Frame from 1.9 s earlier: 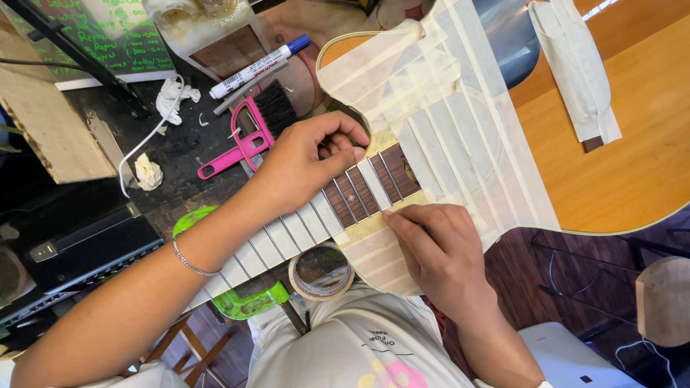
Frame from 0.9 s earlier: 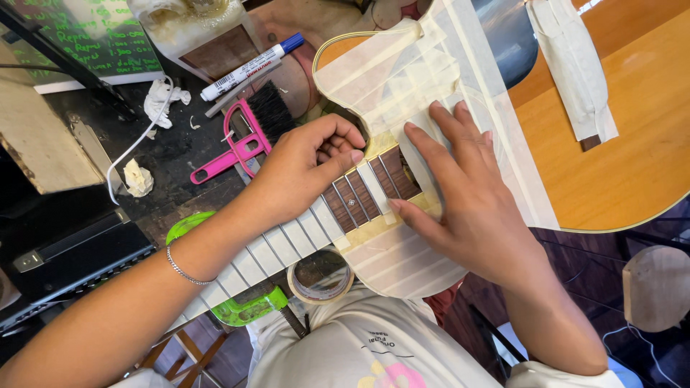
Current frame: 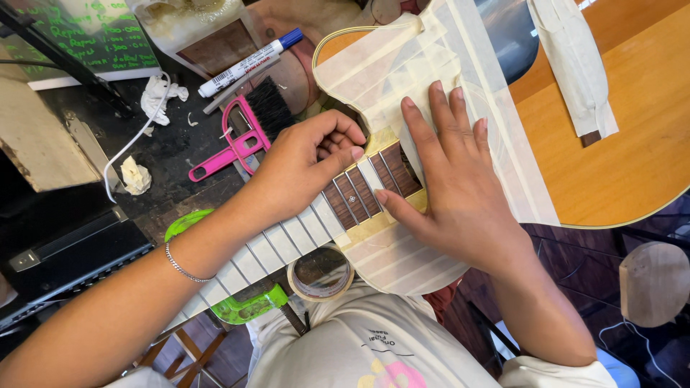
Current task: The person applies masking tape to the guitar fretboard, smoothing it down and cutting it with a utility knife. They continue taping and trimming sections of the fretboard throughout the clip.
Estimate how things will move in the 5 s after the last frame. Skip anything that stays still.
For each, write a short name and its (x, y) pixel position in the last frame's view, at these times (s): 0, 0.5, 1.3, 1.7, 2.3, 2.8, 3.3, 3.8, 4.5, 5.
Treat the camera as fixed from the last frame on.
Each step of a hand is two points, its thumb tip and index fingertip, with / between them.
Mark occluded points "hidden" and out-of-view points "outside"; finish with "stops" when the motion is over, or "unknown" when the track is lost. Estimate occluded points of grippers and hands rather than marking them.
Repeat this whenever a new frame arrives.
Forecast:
left hand: (359, 150)/(361, 146) (358, 150)/(361, 143) (357, 150)/(362, 142) (357, 150)/(362, 142) (355, 149)/(361, 140) (359, 148)/(361, 141) (369, 168)/(365, 146) (367, 170)/(364, 147) (362, 171)/(359, 154) (374, 191)/(359, 151)
right hand: (380, 194)/(407, 102) (379, 191)/(407, 89) (365, 170)/(400, 58) (366, 168)/(400, 67) (369, 167)/(388, 77) (384, 202)/(397, 92) (388, 204)/(404, 105) (382, 199)/(408, 113) (410, 219)/(421, 131) (446, 219)/(454, 164)

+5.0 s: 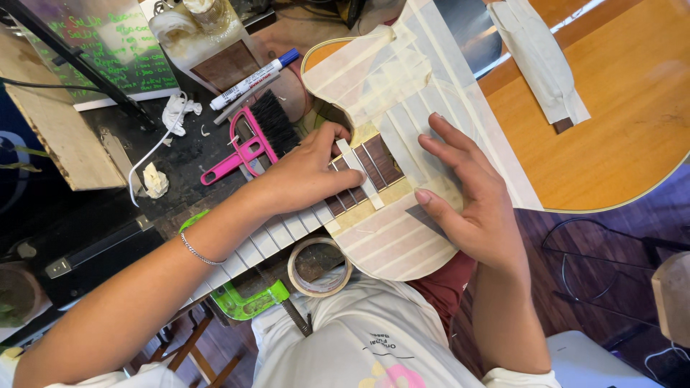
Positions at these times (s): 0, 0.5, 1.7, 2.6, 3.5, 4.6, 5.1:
narrow strip of masking tape: (361, 175) (360, 174) (357, 172) (359, 173) (364, 175) (350, 162) (355, 169)
gray utility knife blade: (427, 220) (427, 220) (427, 220) (449, 222) (396, 215) (345, 162) (341, 163)
left hand: (360, 177)/(349, 145) (368, 186)/(348, 144) (371, 196)/(345, 160) (357, 172)/(347, 141) (348, 147)/(343, 151) (341, 149)/(344, 148) (341, 149)/(344, 148)
right hand: (420, 192)/(423, 141) (419, 188)/(420, 148) (461, 203)/(468, 173) (446, 233)/(486, 188) (411, 236)/(416, 232) (364, 193)/(346, 175) (358, 193)/(342, 174)

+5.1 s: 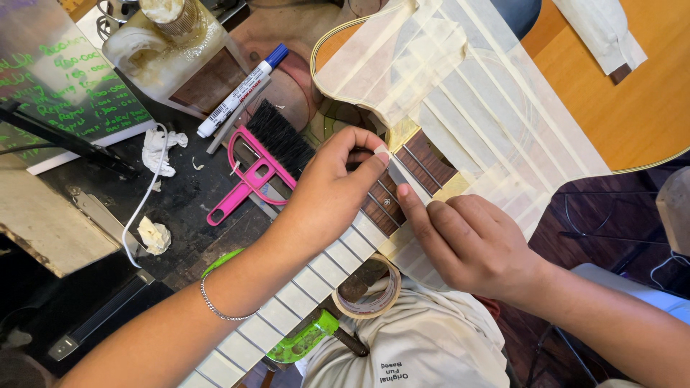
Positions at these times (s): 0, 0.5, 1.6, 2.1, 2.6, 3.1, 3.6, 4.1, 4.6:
gray utility knife blade: (398, 176) (398, 172) (401, 175) (418, 193) (438, 214) (418, 196) (403, 175) (404, 175) (415, 186)
left hand: (384, 156)/(385, 153) (384, 156)/(385, 153) (383, 156)/(385, 153) (385, 154)/(385, 153) (386, 154)/(387, 154) (396, 170)/(387, 151) (390, 167)/(386, 150) (388, 168)/(386, 150) (395, 167)/(388, 151)
right hand: (427, 208)/(405, 190) (427, 208)/(404, 189) (427, 217)/(406, 191) (451, 235)/(422, 206) (453, 262)/(444, 227) (450, 235)/(426, 214) (436, 211)/(408, 190) (431, 210)/(409, 189) (448, 226)/(425, 203)

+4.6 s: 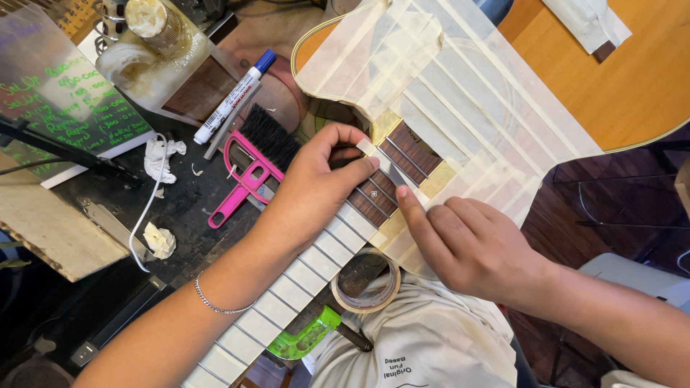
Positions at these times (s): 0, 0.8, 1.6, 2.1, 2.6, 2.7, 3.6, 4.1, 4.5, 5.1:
narrow strip of masking tape: (386, 166) (392, 170) (390, 167) (391, 166) (394, 169) (391, 166) (390, 167) (390, 166) (392, 167) (411, 180)
gray utility knife blade: (396, 177) (416, 195) (409, 184) (415, 189) (423, 190) (413, 187) (409, 182) (410, 182) (415, 186) (507, 221)
left hand: (377, 161)/(370, 145) (378, 159)/(372, 145) (384, 174)/(372, 146) (385, 171)/(373, 147) (386, 171)/(373, 147) (385, 171)/(373, 147) (385, 171)/(372, 146) (385, 172)/(373, 145) (386, 173)/(372, 145) (396, 165)/(393, 137)
right hand: (430, 214)/(404, 192) (446, 229)/(421, 206) (443, 219)/(418, 199) (448, 228)/(426, 203) (450, 217)/(434, 196) (449, 227)/(426, 198) (442, 220)/(420, 194) (439, 221)/(421, 196) (441, 216)/(430, 195) (468, 206)/(464, 194)

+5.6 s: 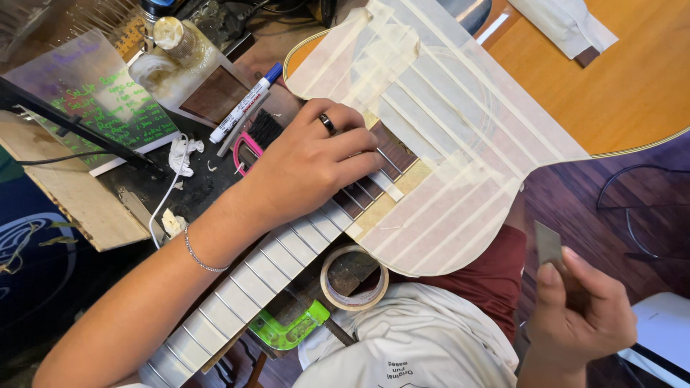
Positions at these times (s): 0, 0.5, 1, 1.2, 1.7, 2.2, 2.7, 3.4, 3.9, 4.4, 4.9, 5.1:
narrow strip of masking tape: (384, 182) (385, 184) (393, 190) (394, 189) (393, 187) (395, 196) (382, 178) (373, 168) stops
gray utility knife blade: (550, 248) (573, 242) (561, 237) (563, 236) (557, 237) (557, 239) (557, 238) (543, 233) (543, 233) (534, 233) (519, 232) (461, 232)
left hand: (369, 148)/(374, 158) (368, 148)/(368, 159) (386, 163)/(376, 164) (386, 159)/(371, 166) (381, 152)/(366, 162) (389, 173)/(372, 173) (365, 136)/(350, 141) (351, 130)/(345, 122) (319, 106)/(301, 124) (347, 151)/(332, 137) (349, 151)/(348, 140) (350, 148)/(350, 142)
right hand: (547, 266)/(572, 256) (574, 258)/(596, 250) (562, 251)/(581, 244) (564, 250)/(582, 244) (558, 249)/(576, 242) (558, 252)/(578, 244) (560, 253)/(577, 245) (547, 251)/(568, 242) (545, 251)/(567, 242) (540, 250)/(561, 241) (523, 249)/(548, 237) (475, 244)/(485, 243)

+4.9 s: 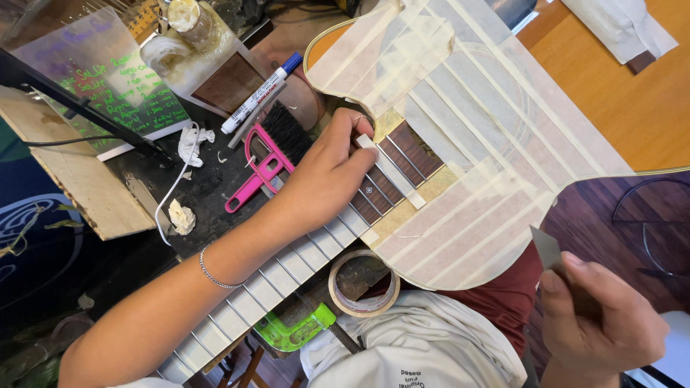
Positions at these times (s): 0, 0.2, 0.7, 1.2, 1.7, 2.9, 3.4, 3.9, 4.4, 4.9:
narrow strip of masking tape: (390, 171) (393, 173) (380, 163) (373, 155) (372, 158) (382, 167) stops
gray utility knife blade: (547, 249) (487, 248) (390, 174) (378, 164) (379, 167) (371, 164) (372, 160) (409, 197) (400, 192) (404, 193)
left hand: (368, 152)/(367, 140) (370, 149)/(370, 142) (367, 136)/(364, 153) stops
right hand: (550, 268)/(579, 257) (502, 263)/(515, 262) (412, 205)/(387, 183) (402, 195)/(374, 175) (406, 201)/(379, 181) (391, 202)/(372, 179) (391, 193)/(372, 175) (422, 238)/(413, 208) (426, 231)/(406, 205) (429, 233)/(409, 206)

